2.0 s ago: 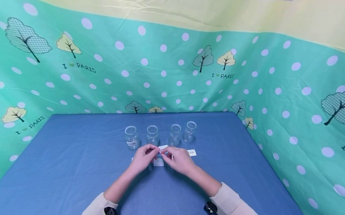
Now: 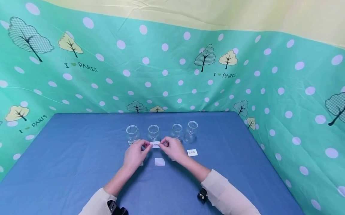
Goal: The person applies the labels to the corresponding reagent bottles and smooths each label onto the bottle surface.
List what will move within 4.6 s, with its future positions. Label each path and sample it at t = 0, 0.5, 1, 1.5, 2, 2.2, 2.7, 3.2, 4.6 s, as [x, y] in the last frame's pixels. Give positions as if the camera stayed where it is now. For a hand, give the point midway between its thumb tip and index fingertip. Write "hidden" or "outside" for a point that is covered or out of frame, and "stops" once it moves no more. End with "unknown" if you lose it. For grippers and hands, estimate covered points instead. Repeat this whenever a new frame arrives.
left hand: [148, 147] [148, 145] [146, 145] [147, 139] [146, 139] [146, 139] [145, 140] [147, 141] [163, 153]
right hand: [157, 145] [156, 143] [156, 142] [155, 138] [157, 137] [156, 138] [156, 138] [155, 139] [173, 151]

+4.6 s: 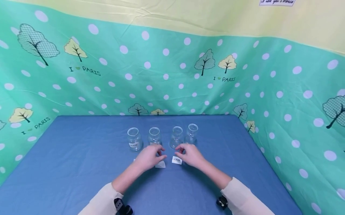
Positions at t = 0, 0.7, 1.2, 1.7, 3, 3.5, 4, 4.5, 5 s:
white handwritten sticker label: [177, 160] [177, 160] [177, 159] [177, 155] [174, 154] [174, 153] [175, 151] [180, 145] [186, 142]
left hand: [163, 155] [172, 162] [172, 161] [170, 159] [172, 158] [172, 156] [172, 155] [170, 154] [173, 156]
right hand: [173, 153] [177, 162] [178, 162] [178, 158] [172, 157] [172, 156] [174, 153] [181, 146] [188, 142]

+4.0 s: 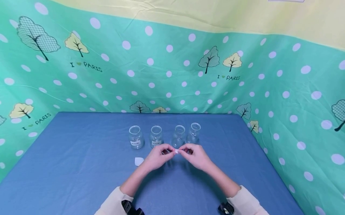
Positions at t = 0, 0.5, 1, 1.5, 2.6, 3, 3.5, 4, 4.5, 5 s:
white handwritten sticker label: [177, 150] [182, 144] [188, 142] [189, 142] [187, 144] [186, 144] [186, 145] [183, 147] stops
blank white label backing paper: [176, 152] [178, 148] [179, 149] [185, 153] [181, 158] stops
left hand: [174, 154] [172, 154] [175, 155] [180, 158] [174, 165] [174, 164] [176, 155] [179, 150] [177, 147] [175, 149]
right hand: [176, 153] [184, 146] [191, 142] [192, 143] [190, 144] [189, 144] [188, 145] [184, 147] [180, 152] [178, 154]

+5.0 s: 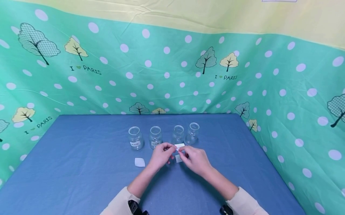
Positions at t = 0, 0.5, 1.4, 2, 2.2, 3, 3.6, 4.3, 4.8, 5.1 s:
left hand: [174, 149] [173, 149] [174, 147] [173, 145] [173, 145] [171, 140] stops
right hand: [177, 154] [182, 150] [182, 146] [181, 145] [181, 144] [180, 141] stops

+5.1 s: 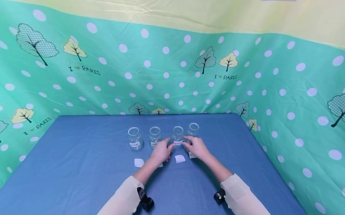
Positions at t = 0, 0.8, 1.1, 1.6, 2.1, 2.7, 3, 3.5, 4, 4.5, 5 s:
white handwritten sticker label: [192, 155] [192, 155] [192, 155] [193, 154] [194, 154] [195, 154] [195, 153] [193, 149] [191, 148] [189, 150] [188, 150]
left hand: [171, 141] [170, 143] [177, 149] [189, 156] [188, 157] [188, 157] [190, 154] [188, 151] stops
right hand: [180, 141] [182, 140] [188, 145] [195, 153] [194, 155] [195, 155] [196, 154] [194, 152] [192, 149] [189, 152] [188, 151]

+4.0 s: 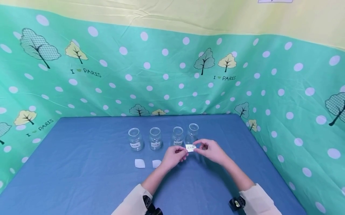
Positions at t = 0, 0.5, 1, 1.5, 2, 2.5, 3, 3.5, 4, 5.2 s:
white handwritten sticker label: [190, 148] [188, 150] [188, 150] [188, 149] [190, 147] [194, 142] [200, 140] [200, 138] [198, 139] [195, 142]
blank white label backing paper: hidden hidden hidden hidden [189, 150] [189, 148] [194, 148] [196, 153] [194, 156] [193, 157]
left hand: [186, 152] [188, 154] [187, 152] [187, 153] [186, 153] [184, 153] [189, 154] [193, 157] [189, 162] [186, 151]
right hand: [192, 149] [188, 152] [187, 151] [186, 152] [190, 149] [196, 143] [203, 139] [204, 139] [202, 139] [198, 143]

